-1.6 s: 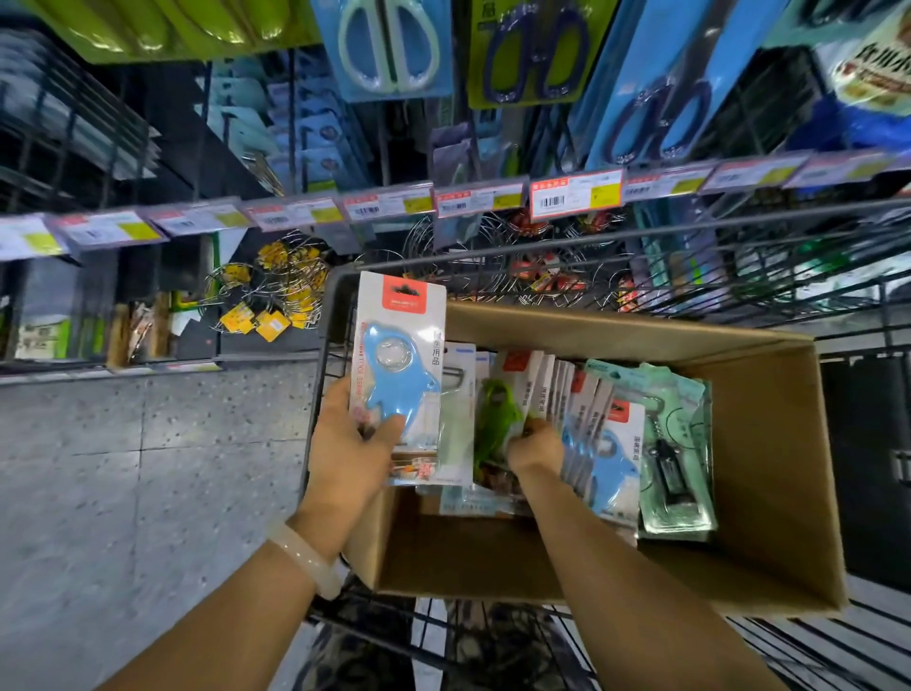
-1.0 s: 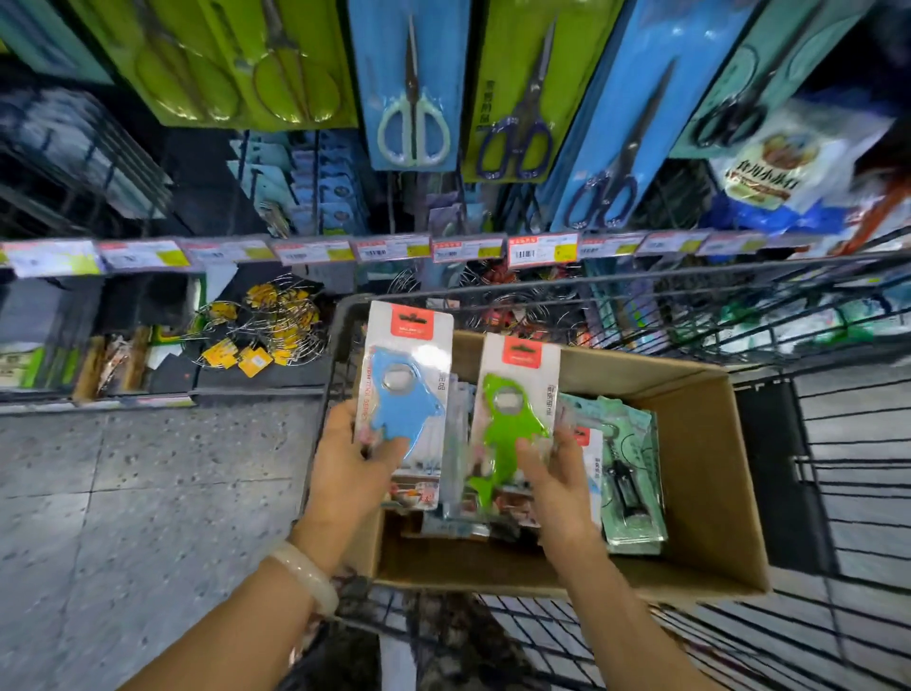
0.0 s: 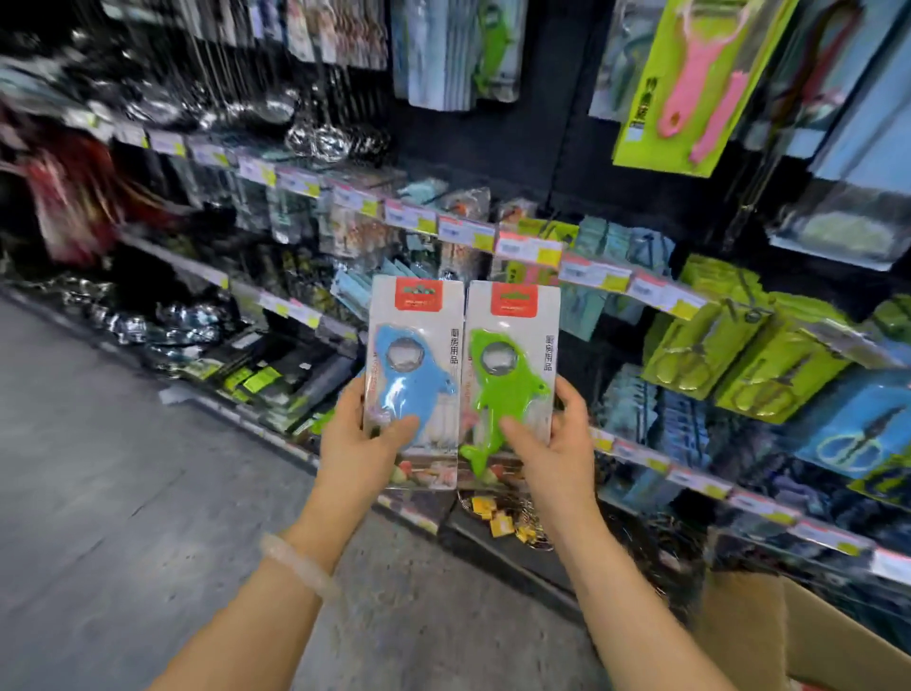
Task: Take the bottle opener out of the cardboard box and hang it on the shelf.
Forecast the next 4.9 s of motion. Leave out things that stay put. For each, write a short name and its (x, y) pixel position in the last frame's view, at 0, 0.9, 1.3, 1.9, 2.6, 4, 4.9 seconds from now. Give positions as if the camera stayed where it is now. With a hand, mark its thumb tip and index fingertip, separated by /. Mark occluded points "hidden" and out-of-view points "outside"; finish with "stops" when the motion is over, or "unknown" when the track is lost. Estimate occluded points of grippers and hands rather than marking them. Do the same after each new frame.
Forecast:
blue dolphin bottle opener pack: (414, 383) (342, 170) (372, 109) (390, 59) (383, 72) (462, 17) (488, 39)
green dolphin bottle opener pack: (508, 386) (402, 160) (418, 92) outside (447, 13) hidden hidden
left hand: (412, 416)/(400, 370) (332, 176)/(316, 138) (354, 110)/(342, 71) (362, 63)/(350, 23) (363, 76)/(347, 36) (406, 22)/outside (440, 64)/(434, 3)
right hand: (498, 421)/(539, 373) (391, 184)/(425, 151) (408, 114)/(442, 77) (418, 26)/outside (439, 32)/outside (413, 21)/outside (447, 48)/outside

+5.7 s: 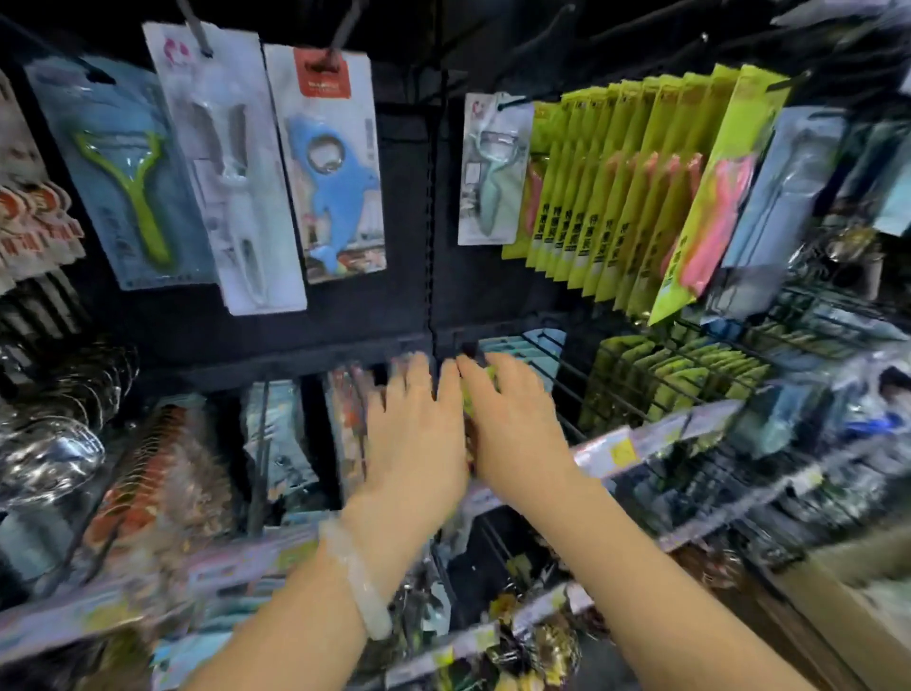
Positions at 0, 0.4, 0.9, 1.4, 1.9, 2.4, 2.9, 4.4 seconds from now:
green dolphin bottle opener pack: hidden hidden (886, 650) (886, 650) (886, 650) (886, 650) (890, 646) outside
left hand: (452, 422)/(441, 339) (636, 636)/(634, 550) outside outside outside (895, 601)/(857, 563) (893, 645)/(826, 585) (883, 641)/(826, 579)
right hand: (467, 451)/(467, 375) (642, 687)/(627, 587) outside outside outside outside outside outside

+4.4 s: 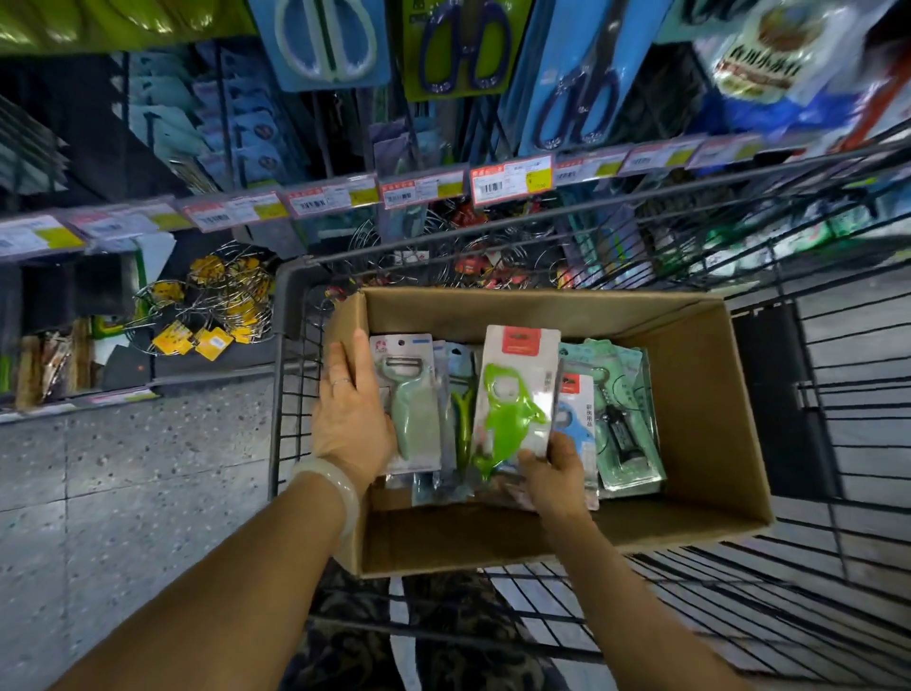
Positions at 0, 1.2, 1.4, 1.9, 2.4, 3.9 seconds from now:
green dolphin bottle opener pack: (514, 413) outside outside hidden hidden hidden
left hand: (391, 404)/(349, 323) outside unknown
right hand: (522, 455)/(523, 431) outside unknown

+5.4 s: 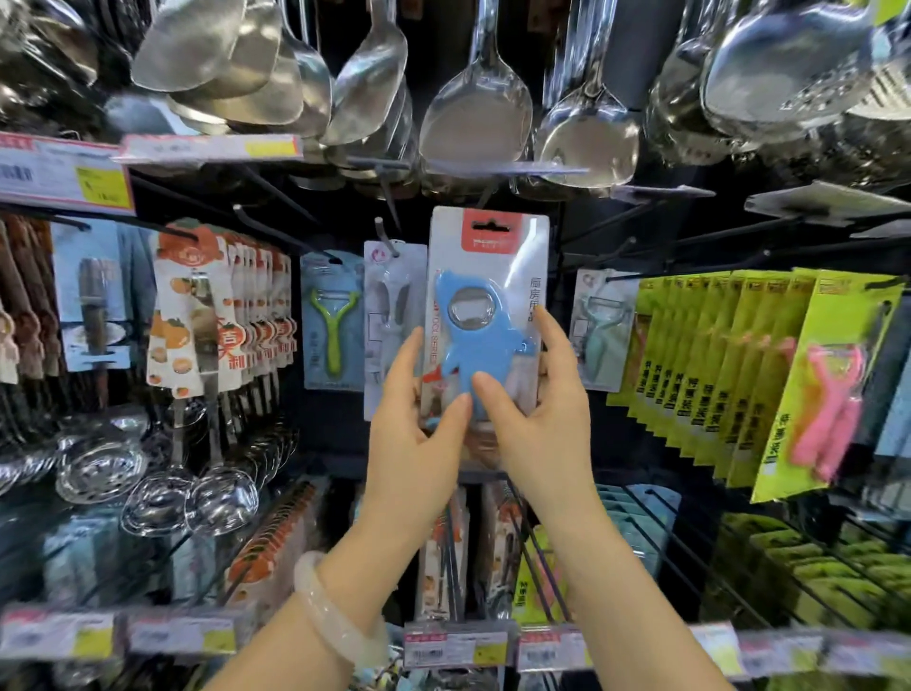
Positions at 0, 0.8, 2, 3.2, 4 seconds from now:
blue dolphin bottle opener pack: (484, 339) (479, 345) (462, 329) hidden hidden
left hand: (464, 397)/(426, 323) (467, 397)/(421, 325) (449, 434)/(418, 364) outside outside
right hand: (478, 374)/(530, 303) (476, 375)/(524, 299) (457, 396)/(498, 335) outside outside

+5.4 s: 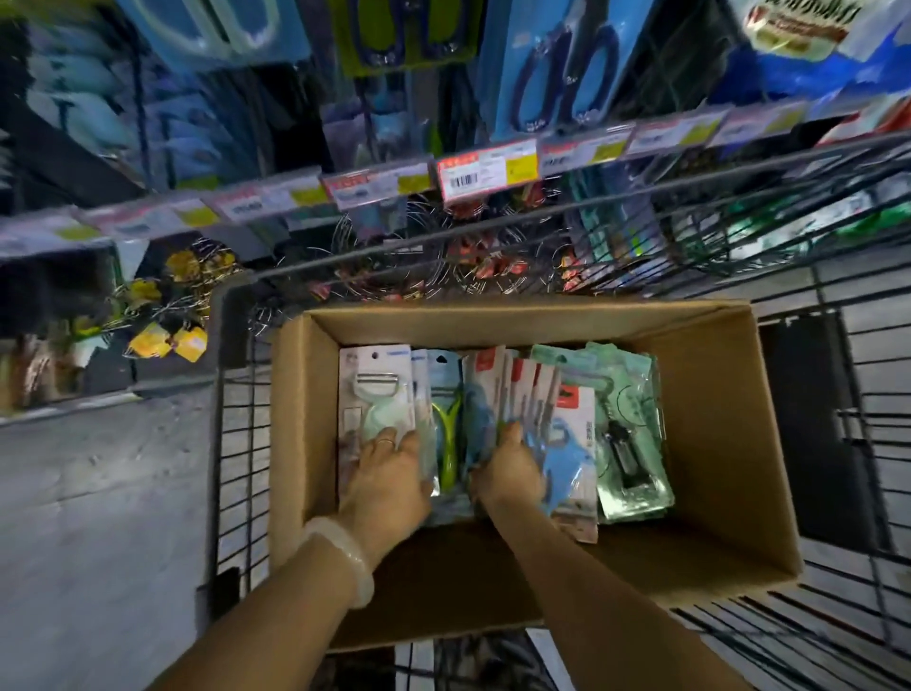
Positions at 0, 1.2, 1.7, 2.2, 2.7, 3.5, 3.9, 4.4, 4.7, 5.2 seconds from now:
blue dolphin bottle opener pack: (484, 420) (500, 407) (458, 383) (18, 548) hidden hidden hidden hidden hidden hidden
green dolphin bottle opener pack: hidden (434, 406) (318, 422) outside hidden hidden hidden hidden hidden hidden
left hand: (430, 478)/(414, 419) (409, 403)/(439, 417) (294, 409)/(302, 401) outside unknown
right hand: (489, 462)/(506, 431) (503, 459)/(523, 419) (469, 445)/(497, 350) (36, 639)/(87, 466) unknown

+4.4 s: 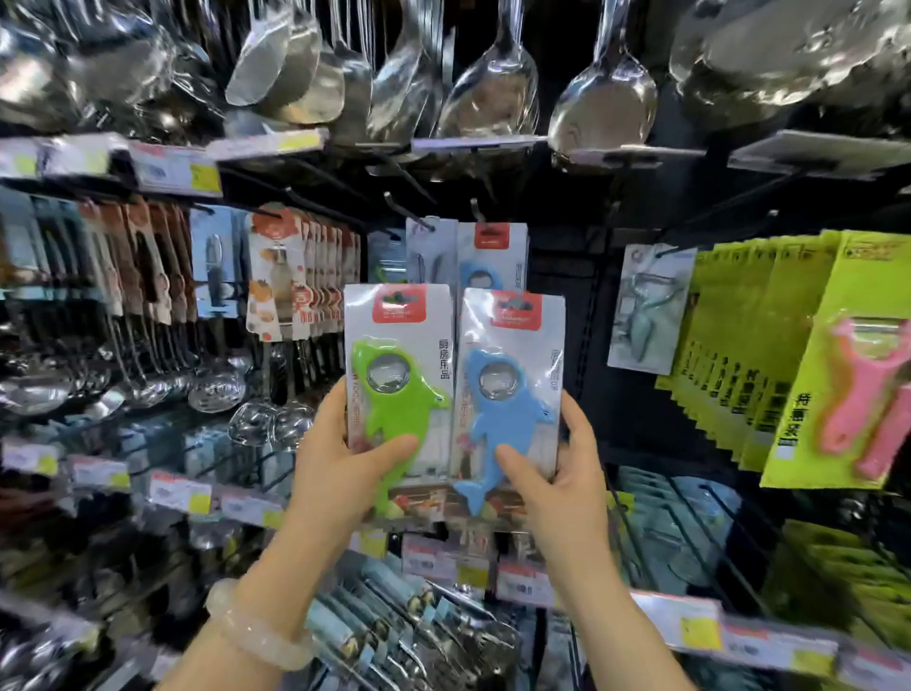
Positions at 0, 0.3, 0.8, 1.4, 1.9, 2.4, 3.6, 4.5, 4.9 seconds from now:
blue dolphin bottle opener pack: (507, 409) (471, 329) (454, 303) (463, 300) (462, 305) (460, 306) hidden hidden hidden
green dolphin bottle opener pack: (400, 405) (368, 328) (349, 326) (336, 333) (337, 338) (330, 341) (431, 334) (463, 310) (469, 317)
left hand: (416, 439)/(392, 374) (383, 363)/(362, 306) (361, 355)/(341, 303) (349, 362)/(331, 309) (352, 370)/(332, 316) (349, 371)/(325, 317) (421, 371)/(408, 291) (453, 330)/(423, 252) (458, 331)/(431, 262)
right hand: (493, 442)/(554, 384) (463, 365)/(520, 306) (450, 337)/(503, 277) (457, 327)/(521, 269) (454, 320)/(523, 273) (450, 310)/(523, 266) (433, 358)/(480, 289) (465, 315)/(524, 258) (467, 311)/(526, 264)

